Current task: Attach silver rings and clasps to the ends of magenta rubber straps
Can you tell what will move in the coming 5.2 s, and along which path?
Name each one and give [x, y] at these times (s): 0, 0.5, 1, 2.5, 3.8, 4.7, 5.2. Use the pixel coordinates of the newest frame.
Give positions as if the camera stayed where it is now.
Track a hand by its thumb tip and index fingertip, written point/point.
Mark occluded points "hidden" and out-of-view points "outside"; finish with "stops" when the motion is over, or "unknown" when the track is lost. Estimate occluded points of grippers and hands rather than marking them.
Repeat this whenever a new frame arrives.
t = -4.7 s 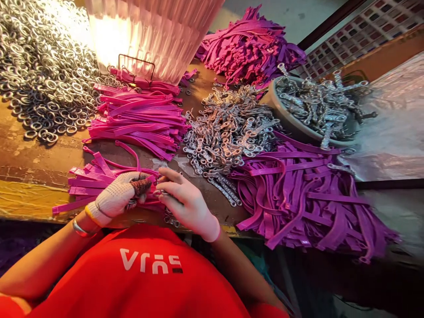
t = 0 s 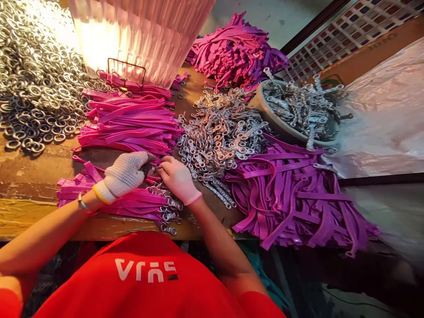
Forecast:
magenta rubber strap: hidden hidden hidden [124, 166] [125, 176] [130, 184] hidden
left hand: [150, 167]/[155, 164] [162, 165]/[155, 161] unknown
right hand: [159, 168]/[158, 170] [147, 191]/[148, 194] [136, 188]/[140, 189] [157, 198]/[153, 195] unknown

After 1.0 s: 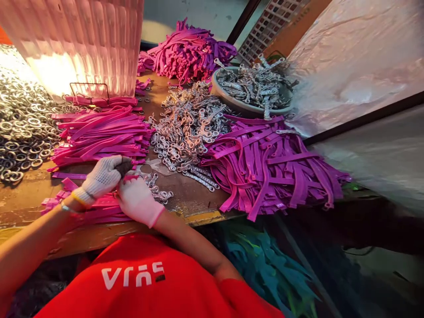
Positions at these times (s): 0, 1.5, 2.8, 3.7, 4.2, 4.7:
bunch of silver rings: hidden [118, 213] hidden hidden [117, 209] [117, 222]
magenta rubber strap: hidden [104, 178] [106, 187] [113, 193] hidden hidden
silver clasp: hidden hidden hidden hidden [173, 151] [134, 187]
right hand: [116, 195]/[122, 195] [134, 199]/[132, 197] unknown

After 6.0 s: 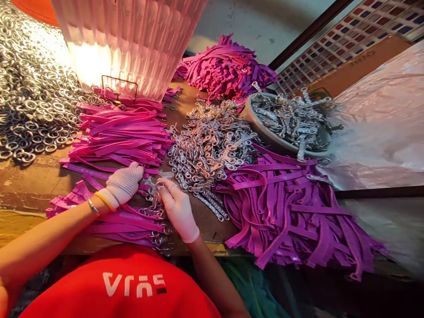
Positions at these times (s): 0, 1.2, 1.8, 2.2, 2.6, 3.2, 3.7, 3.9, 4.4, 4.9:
bunch of silver rings: hidden hidden hidden hidden [112, 212] [115, 230] [114, 233] [115, 234] [116, 220] hidden
magenta rubber strap: [116, 162] [124, 178] [125, 176] [114, 187] [108, 190] hidden hidden hidden hidden hidden
silver clasp: [155, 185] [138, 197] [138, 201] [150, 196] hidden hidden hidden hidden hidden hidden
silver clasp: hidden hidden hidden hidden [180, 175] [149, 197] [138, 207] [133, 217] [139, 205] [169, 186]
right hand: [162, 187]/[155, 182] [144, 204]/[142, 199] [141, 207]/[141, 201] [138, 214]/[151, 210] [180, 181]/[181, 178] [158, 198]/[152, 191] [143, 212]/[133, 197] [138, 213]/[128, 207] [140, 205]/[144, 214] [172, 189]/[168, 183]

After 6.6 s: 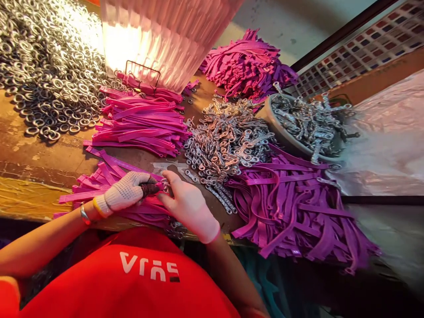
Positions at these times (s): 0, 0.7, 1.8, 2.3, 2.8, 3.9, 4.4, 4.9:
bunch of silver rings: hidden hidden hidden hidden hidden [146, 208] [141, 197] [134, 210]
magenta rubber strap: [119, 170] [139, 185] hidden hidden hidden hidden hidden hidden
magenta rubber strap: hidden hidden [110, 189] [111, 189] [137, 196] hidden hidden hidden
silver clasp: [163, 184] [172, 207] hidden hidden hidden hidden hidden hidden
left hand: [158, 187]/[152, 194] [139, 179]/[138, 182] [161, 197]/[172, 198] [166, 197]/[162, 205] [118, 177]/[125, 180] [162, 200]/[161, 194] [156, 203]/[150, 196] [152, 199]/[146, 204]
right hand: [161, 190]/[162, 175] [165, 211]/[171, 210] [173, 200]/[171, 189] [167, 198]/[170, 194] [165, 216]/[166, 212] [152, 198]/[144, 187] [154, 209]/[146, 194] [153, 195]/[150, 184]

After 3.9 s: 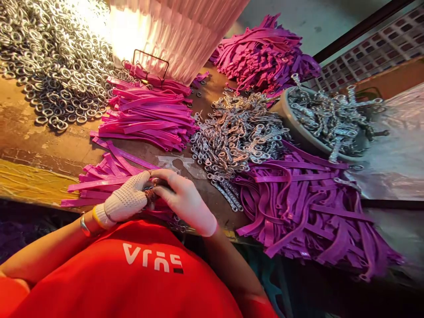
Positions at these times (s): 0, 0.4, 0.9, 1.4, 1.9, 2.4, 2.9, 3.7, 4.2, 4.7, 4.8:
bunch of silver rings: [150, 198] [145, 187] [137, 199] [105, 190] [72, 180] [88, 182] [121, 197] hidden hidden [145, 182] [147, 183]
magenta rubber strap: hidden hidden hidden hidden [116, 139] [112, 156] [142, 177] [141, 168] [142, 173] hidden hidden
silver clasp: [154, 181] [155, 187] [158, 183] [139, 189] [131, 185] [124, 180] [147, 174] [168, 183] [187, 185] hidden hidden
left hand: [166, 190]/[165, 185] [159, 193]/[154, 186] [155, 188]/[150, 194] unknown
right hand: [156, 188]/[148, 177] [157, 199]/[150, 184] [157, 186]/[154, 175] [133, 192]/[140, 198] [126, 148]/[128, 149] [122, 180]/[123, 184] [153, 180]/[145, 172] [165, 188]/[165, 176] [174, 195]/[183, 189] [202, 145]/[203, 143] [202, 142]/[201, 141]

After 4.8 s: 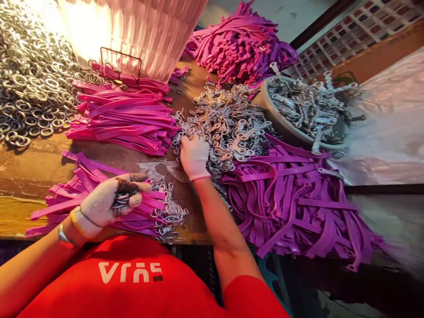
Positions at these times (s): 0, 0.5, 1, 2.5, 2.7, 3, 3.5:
bunch of silver rings: [121, 202] [128, 208] [125, 222] [101, 207] [107, 223] [115, 234] hidden
magenta rubber strap: hidden hidden hidden [79, 264] [104, 250] [105, 252] [122, 235]
silver clasp: [184, 140] [150, 185] [148, 199] [121, 244] [150, 215] [143, 206] [141, 208]
left hand: [139, 187]/[145, 177] [142, 183]/[151, 186] [147, 201]/[143, 205] [128, 190]/[138, 180] [131, 200]/[131, 211] [141, 223]/[135, 225] [136, 222]/[137, 226]
right hand: [184, 145]/[183, 144] [155, 191]/[146, 181] [149, 201]/[148, 200] [121, 248]/[121, 241] [152, 215]/[144, 207] [147, 210]/[142, 205] [146, 209]/[142, 203]

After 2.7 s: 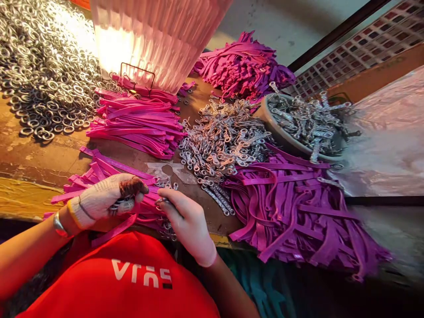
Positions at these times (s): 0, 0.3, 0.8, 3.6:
bunch of silver rings: [123, 205] [129, 215] hidden hidden
magenta rubber strap: [119, 228] [118, 232] [133, 222] hidden
silver clasp: [160, 202] [152, 197] [150, 199] hidden
left hand: [144, 186]/[143, 198] [153, 208]/[146, 210] [146, 211]/[147, 214] [148, 188]/[150, 183]
right hand: [162, 203]/[155, 195] [157, 200]/[151, 196] [155, 199]/[151, 194] [137, 207]/[131, 203]

